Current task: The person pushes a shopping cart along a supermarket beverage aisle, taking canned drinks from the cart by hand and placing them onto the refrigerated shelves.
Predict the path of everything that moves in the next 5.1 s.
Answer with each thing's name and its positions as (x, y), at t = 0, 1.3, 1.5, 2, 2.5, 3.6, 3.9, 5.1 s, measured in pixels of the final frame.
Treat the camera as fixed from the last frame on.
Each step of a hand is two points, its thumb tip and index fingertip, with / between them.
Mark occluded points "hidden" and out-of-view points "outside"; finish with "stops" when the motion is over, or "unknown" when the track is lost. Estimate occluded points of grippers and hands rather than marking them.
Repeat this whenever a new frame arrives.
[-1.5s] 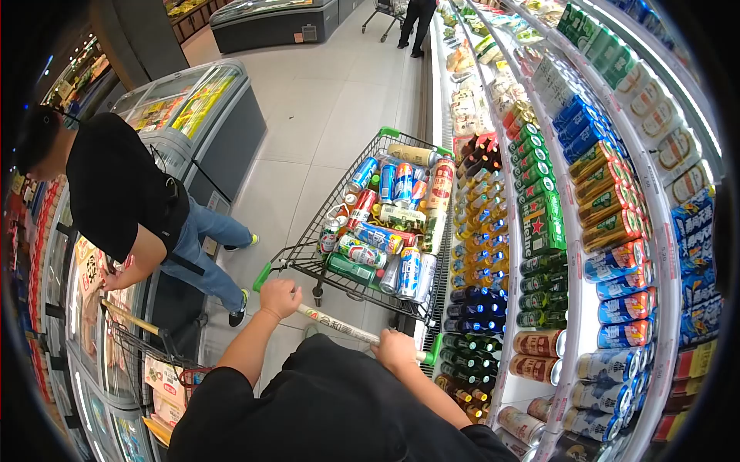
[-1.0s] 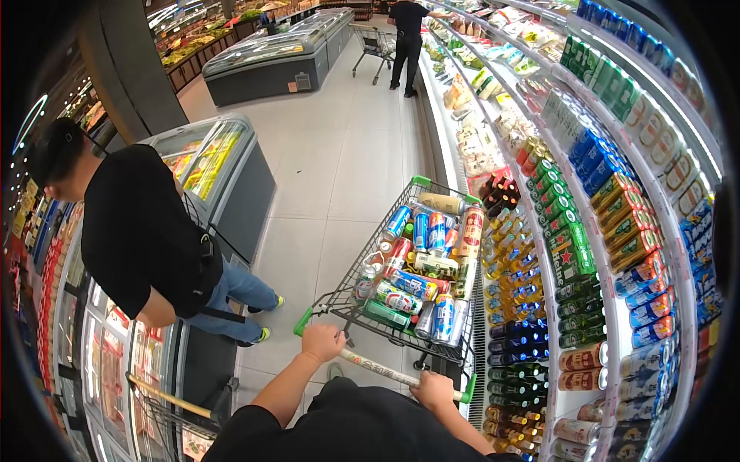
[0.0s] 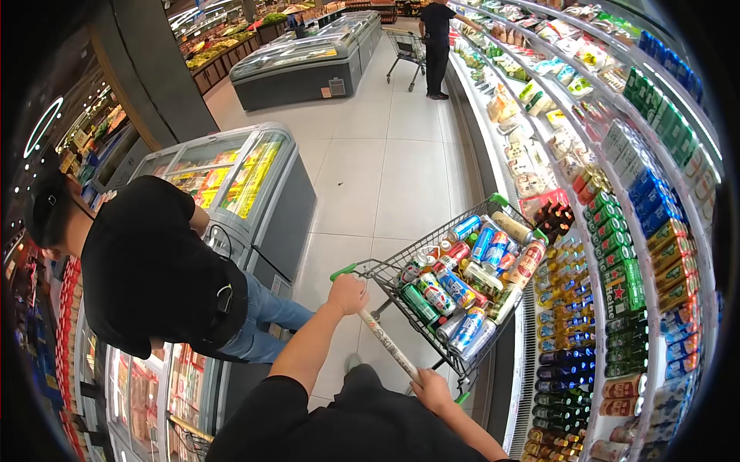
wire shopping cart with green trim: (457, 289) (437, 197) (434, 181) (443, 182) (442, 196) (447, 196) (451, 196) (476, 203)
left hand: (367, 293)/(358, 295) (370, 201)/(366, 199) (369, 196)/(362, 196) (366, 195)/(360, 191) (357, 182)/(360, 176) (366, 165)/(371, 163) (380, 161)/(384, 158) (471, 191)/(474, 192)
right hand: (411, 384)/(416, 371) (347, 264)/(360, 259) (347, 254)/(360, 251) (353, 254)/(357, 259) (346, 253)/(351, 260) (333, 231)/(333, 239) (334, 217)/(335, 226) (392, 215)/(394, 219)

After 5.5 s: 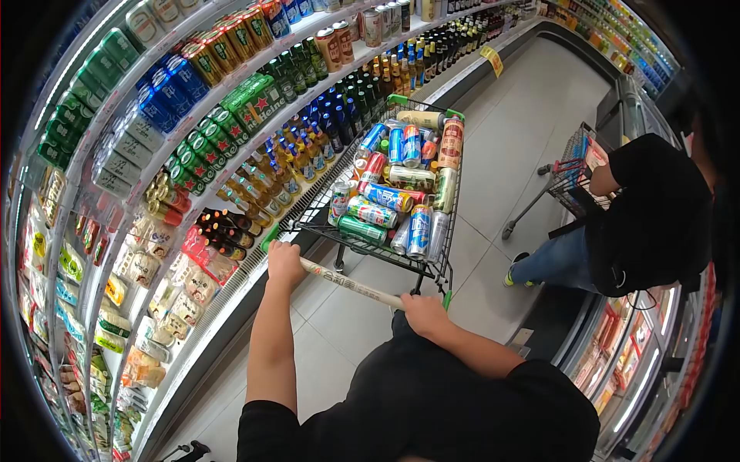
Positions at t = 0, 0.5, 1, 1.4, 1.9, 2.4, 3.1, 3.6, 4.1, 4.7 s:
wire shopping cart with green trim: (393, 194) (397, 173) (403, 171) (406, 170) (411, 159) (410, 155) stops
silver-white beer can: (142, 131) (142, 131) (142, 131) (142, 131) (142, 131) (142, 131) (142, 131) (126, 123) (158, 133) (364, 137)
left hand: (300, 264)/(296, 260) (302, 221)/(300, 218) (304, 210)/(305, 207) (305, 205)/(304, 205) (310, 189)/(310, 189) (310, 184)/(314, 178) (152, 130)/(147, 128) (140, 151)/(129, 150) (183, 141)/(165, 135) (345, 142)/(349, 126)
right hand: (409, 306)/(409, 303) (399, 281)/(402, 274) (385, 264)/(391, 260) (385, 258)/(392, 258) (386, 250)/(393, 248) (374, 226)/(388, 221) (190, 125)/(184, 114) (135, 143)/(131, 122) (155, 141)/(157, 129) (358, 129)/(379, 124)

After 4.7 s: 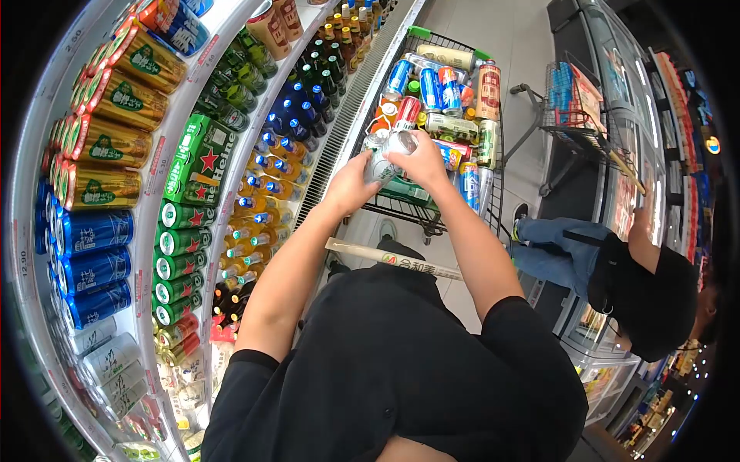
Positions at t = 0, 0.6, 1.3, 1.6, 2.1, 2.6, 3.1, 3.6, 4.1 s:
silver-white beer can: (387, 156) (370, 161) stops
silver-white beer can: (110, 360) (110, 360) (110, 360) (110, 360) (103, 360) (146, 355) (415, 236) (462, 181) (396, 112)
left hand: (379, 185)/(369, 152) (370, 195)/(367, 179) (313, 249)/(309, 235) (180, 302)/(169, 297) (129, 363)/(118, 374) (173, 313)/(141, 316) (387, 254)/(397, 215) (404, 231)/(406, 209) (401, 229)/(401, 213)
right hand: (387, 157)/(407, 135) (366, 148)/(385, 138) (386, 155)/(393, 137) (243, 224)/(227, 215) (121, 370)/(91, 341) (159, 361)/(125, 335) (410, 255)/(429, 215) (475, 182)/(491, 168) (396, 101)/(406, 96)

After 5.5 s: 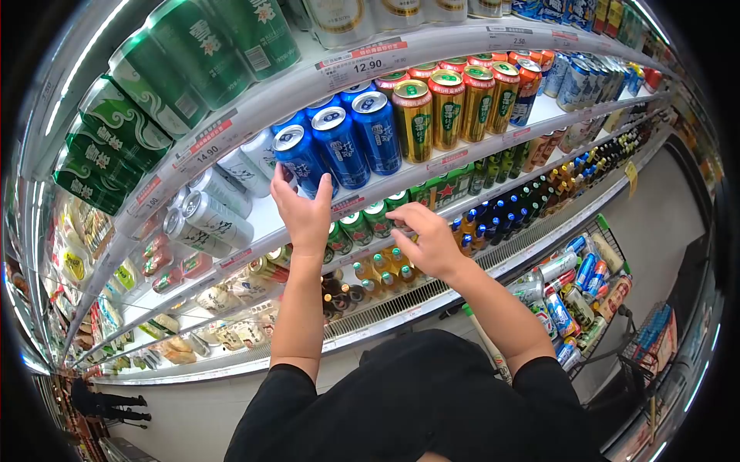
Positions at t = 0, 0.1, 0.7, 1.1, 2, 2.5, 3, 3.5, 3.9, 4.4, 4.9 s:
blue beer can: (302, 161) (302, 160) (432, 256) (554, 331) (572, 303) stops
blue beer can: (340, 148) (340, 148) (340, 148) (340, 148) (340, 148) (337, 143) (353, 167) (551, 351) (580, 352) (614, 298) (603, 296)
left hand: (323, 176)/(280, 164) (326, 169)/(285, 159) (452, 272)/(450, 237) (541, 332)/(568, 311) (510, 319)/(518, 302) (358, 154)/(311, 146) (392, 177)/(351, 158) (533, 359)/(555, 331) (557, 366)/(574, 341) (521, 355)/(531, 338) (522, 355)/(529, 340)
right hand: (397, 232)/(392, 216) (378, 232)/(372, 216) (474, 313)/(501, 275) (549, 341)/(575, 326) (581, 310)/(583, 308) (512, 276)/(515, 263) (486, 319)/(492, 302) (537, 355)/(564, 341) (572, 353)/(586, 349) (610, 292)/(618, 300) (602, 292)/(608, 300)

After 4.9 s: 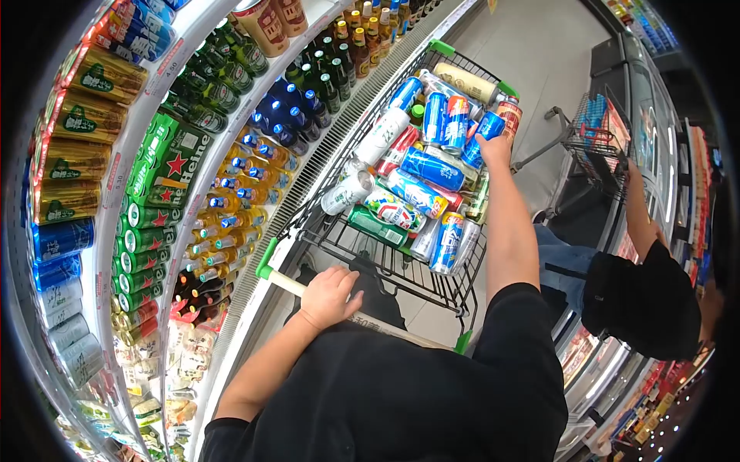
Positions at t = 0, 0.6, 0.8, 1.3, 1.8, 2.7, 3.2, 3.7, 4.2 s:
wire shopping cart with green trim: (414, 179) (417, 197) (406, 198) (417, 193) (406, 202) stops
blue beer can: (482, 139) (471, 153) stops
green Heineken can: (136, 313) (136, 313) (136, 313) (136, 313) (136, 313) (134, 304) (139, 312) (243, 332) (424, 250)
left hand: (361, 293)/(358, 273) (346, 305)/(339, 296) (315, 300)/(299, 292) (313, 304)/(300, 290) (295, 326)/(285, 313) (133, 297)/(119, 302) (140, 309)/(122, 309) (245, 350)/(214, 321) (381, 309)/(385, 266)
right hand: (477, 134)/(494, 140) (363, 312)/(369, 298) (358, 318)/(364, 306) (358, 311)/(372, 313) (347, 331)/(361, 330) (217, 347)/(213, 344) (262, 345)/(262, 342) (272, 343)/(263, 319) (398, 267)/(427, 260)

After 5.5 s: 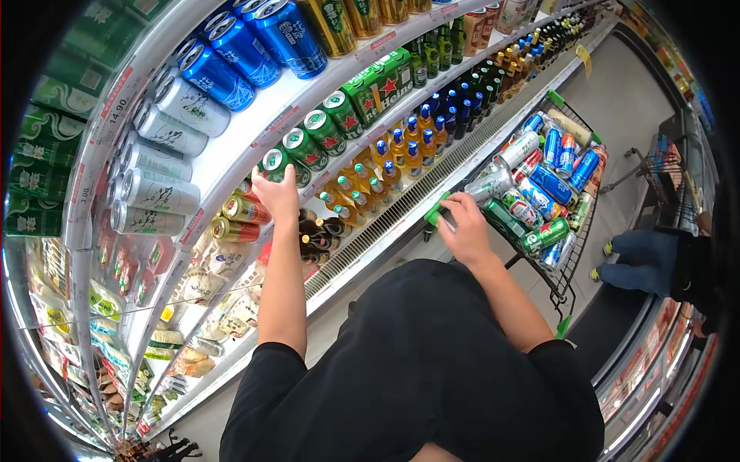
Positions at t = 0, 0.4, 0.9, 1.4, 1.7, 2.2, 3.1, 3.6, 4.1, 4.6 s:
green Heineken can: (284, 167) (284, 166) (344, 184) (554, 238) (581, 253) (569, 250) (569, 256) stops
left hand: (288, 165)/(257, 169) (292, 158)/(263, 157) (360, 186)/(325, 167) (573, 252)/(564, 214) (564, 272)/(560, 249) (552, 264)/(548, 252) (453, 239)/(452, 228) (464, 230)/(449, 229) stops
right hand: (440, 220)/(443, 203) (446, 242)/(449, 233) (481, 252)/(487, 238) (543, 258)/(573, 240) (571, 259)/(587, 260) (558, 259)/(573, 264) (505, 271)/(511, 266) (487, 278)/(506, 284) stops

